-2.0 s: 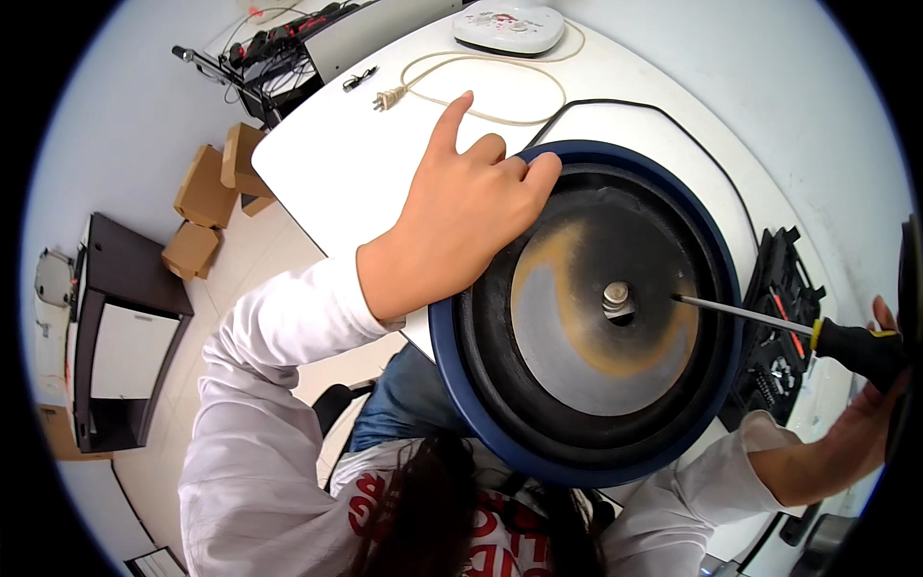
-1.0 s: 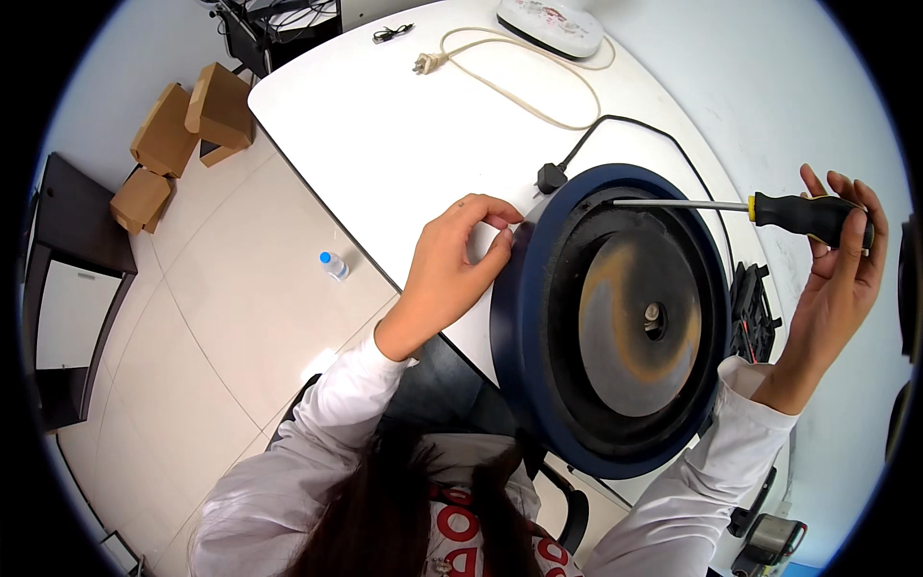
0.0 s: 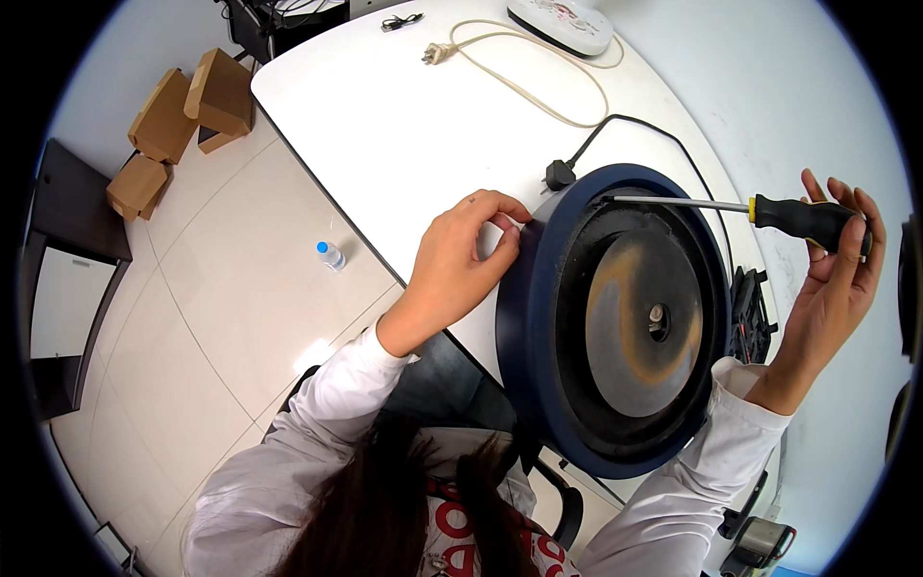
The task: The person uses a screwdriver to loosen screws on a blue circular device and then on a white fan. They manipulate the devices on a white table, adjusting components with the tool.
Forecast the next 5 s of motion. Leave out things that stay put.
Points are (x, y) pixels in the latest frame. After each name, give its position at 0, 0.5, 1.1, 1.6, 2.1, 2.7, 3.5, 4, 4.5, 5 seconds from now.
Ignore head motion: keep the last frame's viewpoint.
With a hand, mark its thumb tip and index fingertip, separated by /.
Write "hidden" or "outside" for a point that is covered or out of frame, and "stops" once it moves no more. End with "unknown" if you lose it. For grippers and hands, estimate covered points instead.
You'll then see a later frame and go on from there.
black and yellow screwdriver: (757, 211) (787, 230) (802, 299) (794, 306) (785, 317) (785, 342) (785, 371) (789, 382) (769, 367) (796, 350)
left hand: (512, 232)/(522, 216) (542, 222)/(551, 194) (547, 259)/(552, 245) (531, 270)/(548, 256) (541, 287)/(556, 275) (545, 307)/(563, 294) (534, 319)/(551, 307) (529, 338)/(551, 324) (523, 332)/(536, 321) (538, 324)/(560, 288)
right hand: (856, 218)/(850, 183) (886, 261)/(882, 217) (895, 358)/(899, 294) (892, 368)/(894, 300) (889, 375)/(895, 306) unknown

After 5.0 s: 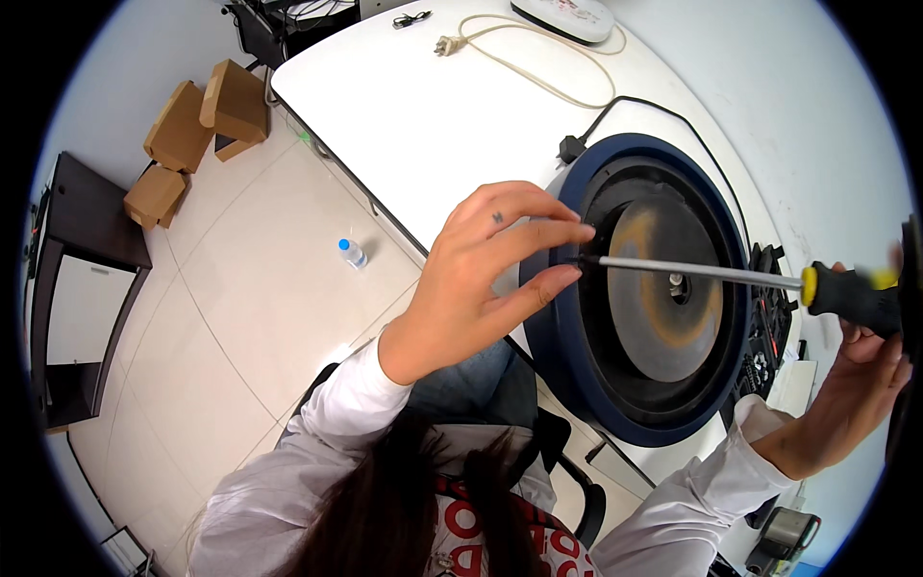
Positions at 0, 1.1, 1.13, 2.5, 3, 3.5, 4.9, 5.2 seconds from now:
black and yellow screwdriver: (812, 287) (769, 171) (768, 167) hidden (727, 105) (726, 99) (766, 72) (757, 66)
left hand: (559, 277)/(577, 238) (550, 281)/(553, 196) (550, 282)/(553, 196) (540, 275)/(553, 195) (532, 260)/(547, 192) (709, 121)/(722, 74) (786, 128)/(741, 105) (789, 100)/(766, 103)

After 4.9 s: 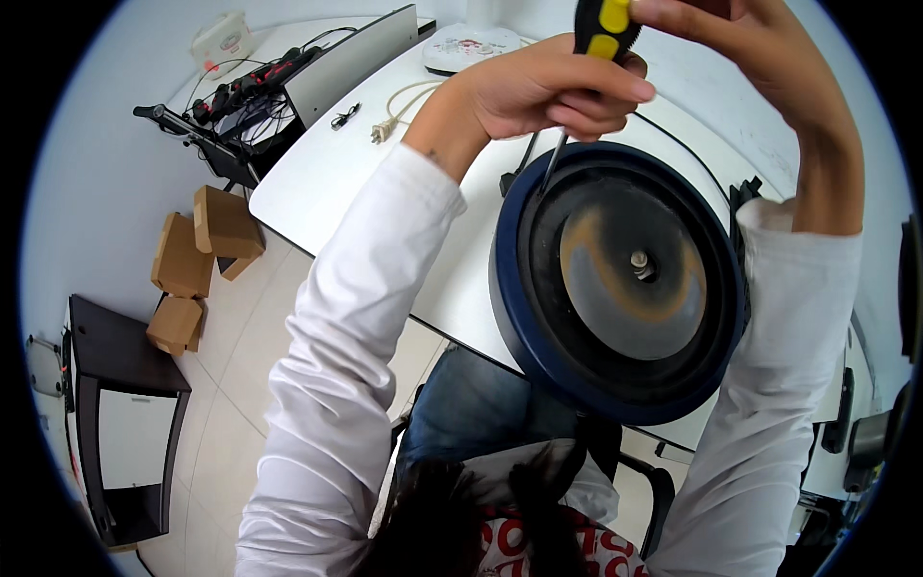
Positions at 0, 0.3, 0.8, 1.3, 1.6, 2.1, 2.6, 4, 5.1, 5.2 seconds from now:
black and yellow screwdriver: (597, 46) (600, 41) (579, 86) (557, 138) (562, 117) (561, 133) (629, 68) (597, 45) (591, 70) (587, 69)
left hand: (645, 82)/(599, 87) (652, 48)/(635, 65) (655, 55)/(629, 70) (591, 45)/(568, 67) (632, 53)/(609, 64) (630, 49)/(607, 65) (688, 71)/(669, 86) (613, 59)/(589, 75) (641, 89)/(616, 90) (637, 84)/(612, 74)
right hand: outside outside outside outside outside outside outside/(648, 8) outside (574, 23)/outside (550, 21)/outside

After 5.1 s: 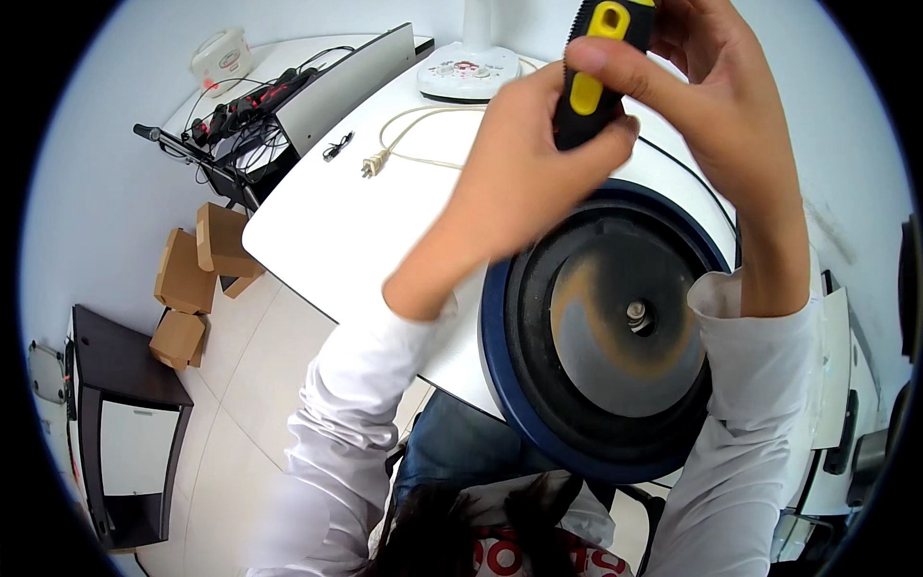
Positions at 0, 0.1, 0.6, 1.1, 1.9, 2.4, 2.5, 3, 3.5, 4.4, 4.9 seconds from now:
black and yellow screwdriver: (580, 118) (574, 120) (610, 105) (583, 91) (611, 112) (581, 117) (590, 123) (629, 119) (567, 130) (640, 140) (884, 385)
left hand: (639, 135)/(611, 135) (634, 132)/(605, 118) (653, 151)/(612, 156) (645, 123)/(616, 134) (660, 135)/(641, 135) (634, 169)/(612, 155) (637, 162)/(616, 154) (653, 194)/(629, 188) (611, 192)/(575, 177) (654, 201)/(650, 176) (483, 321)/(458, 244)
right hand: (556, 68)/(602, 2) (525, 69)/outside (621, 62)/(568, 15) (621, 45)/outside (611, 56)/(611, 35) (637, 94)/(554, 14) (638, 102)/(565, 19) (645, 123)/(643, 41) (609, 134)/(534, 25) (611, 144)/(661, 106) unknown

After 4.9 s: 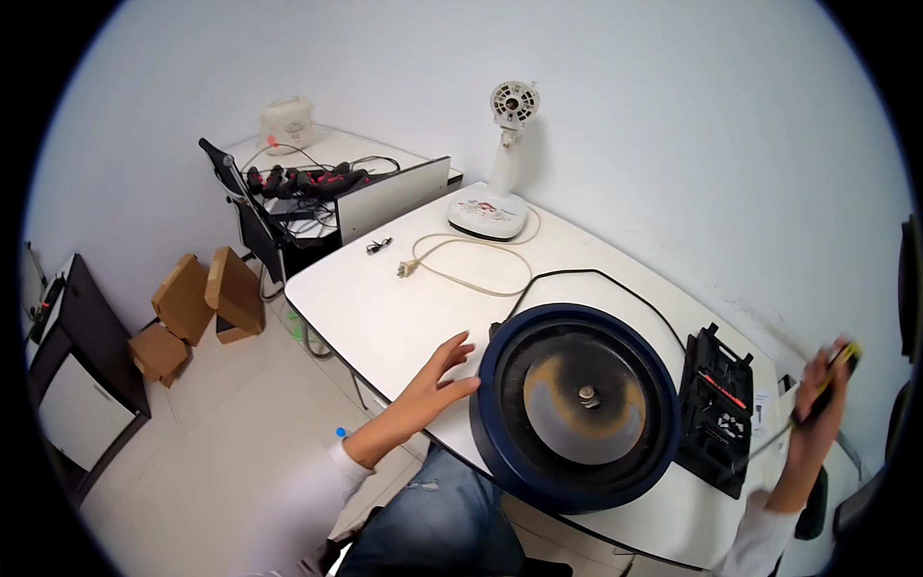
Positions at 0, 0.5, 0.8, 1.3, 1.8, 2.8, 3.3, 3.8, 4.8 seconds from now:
black and yellow screwdriver: (808, 410) (677, 501) (664, 487) (644, 474) (638, 393) (629, 325) (631, 330) (559, 389) (561, 444)
blue circular cooker base: (574, 407) (575, 408) (581, 388) (597, 356) (601, 307) (612, 267) stops
white desk fan without blades: (505, 173) (505, 173) (505, 173) (505, 173) (505, 173) (505, 173) (505, 173) (500, 180) (490, 185)
beige fan power cord: (480, 288) (480, 288) (480, 288) (480, 288) (480, 288) (481, 293) (479, 303) (480, 382) (537, 374)
left hand: (483, 379)/(470, 334) (508, 380)/(501, 352) (517, 352)/(514, 330) (539, 308)/(526, 292) (566, 301)/(532, 288) (447, 263)/(439, 242) (412, 271)/(412, 262) (432, 299)/(432, 312) (539, 397)/(552, 405)
right hand: (832, 363)/(824, 348) (659, 462)/(671, 456) (664, 439)/(671, 442) (656, 418)/(649, 420) (651, 346)/(644, 352) (646, 289)/(645, 297) (644, 295)/(640, 303) (542, 330)/(538, 337) (550, 371)/(532, 361)

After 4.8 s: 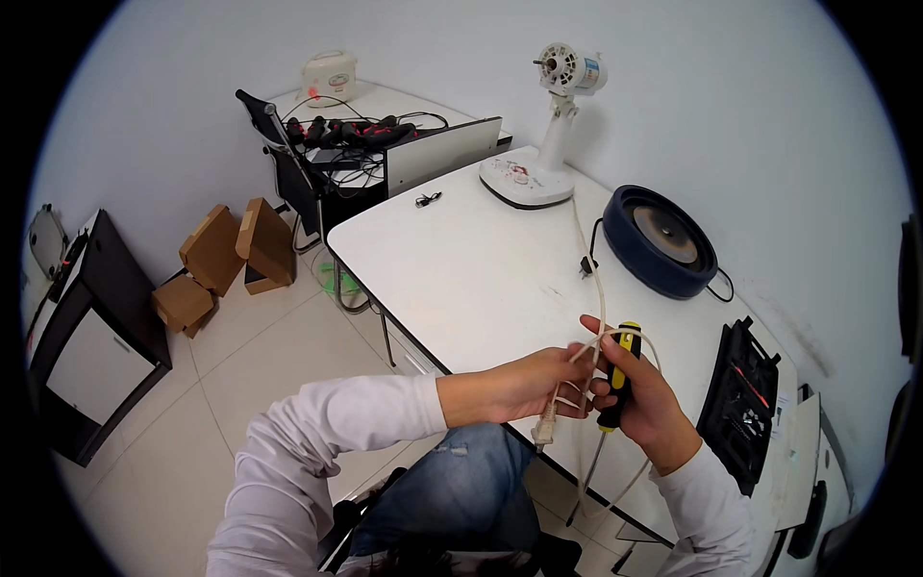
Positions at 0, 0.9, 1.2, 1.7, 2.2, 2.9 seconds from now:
black and yellow screwdriver: (609, 415) (708, 507) (724, 521) (747, 540) (766, 555) (690, 492)
white desk fan without blades: (552, 144) (570, 155) (574, 171) (569, 176) (534, 195) (515, 231)
beige fan power cord: (598, 339) (667, 390) (651, 398) (648, 419) (638, 427) (651, 411)
left hand: (590, 365)/(601, 374) (503, 240)/(482, 211) (528, 232)/(504, 191) (598, 197)/(562, 174) (553, 220)/(546, 196) (532, 265)/(545, 240)
right hand: (608, 338)/(586, 327) (680, 515)/(678, 497) outside/(689, 573) outside outside/(739, 557) (683, 505)/(674, 475)

